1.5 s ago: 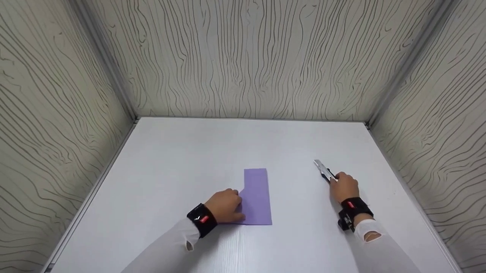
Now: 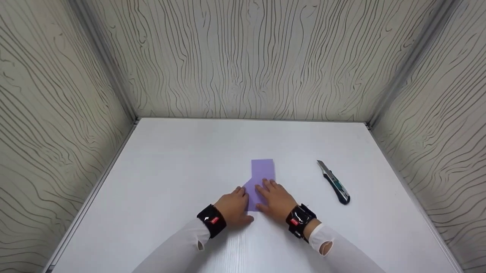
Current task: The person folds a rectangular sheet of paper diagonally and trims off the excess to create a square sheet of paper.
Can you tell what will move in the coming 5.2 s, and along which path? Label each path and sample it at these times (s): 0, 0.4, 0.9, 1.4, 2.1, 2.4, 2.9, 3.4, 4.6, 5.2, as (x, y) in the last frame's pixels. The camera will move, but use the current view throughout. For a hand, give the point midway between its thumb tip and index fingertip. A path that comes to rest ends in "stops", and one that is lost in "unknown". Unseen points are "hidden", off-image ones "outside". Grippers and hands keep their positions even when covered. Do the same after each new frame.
large purple paper sheet: (248, 194) (251, 194) (258, 192) (256, 191) (257, 190) (259, 189) (258, 186) (256, 180) (251, 183) (252, 187)
narrow purple paper strip: (264, 181) (267, 181) (288, 180) (299, 181) stops
left hand: (256, 212) (256, 212) (252, 212) (250, 206) (254, 205) (256, 205) (250, 187) (256, 184) (238, 185) (240, 194)
right hand: (262, 201) (267, 203) (286, 200) (298, 198) (279, 193) (277, 196) (281, 189) (278, 184) (285, 202) (282, 207)

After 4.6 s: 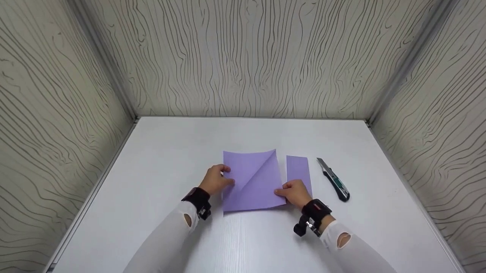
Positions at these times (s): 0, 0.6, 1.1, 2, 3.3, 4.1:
left hand: (238, 183) (240, 192) (244, 190) (255, 194) (231, 216) (232, 216)
right hand: (285, 200) (282, 205) (284, 203) (262, 194) (272, 178) (279, 171)

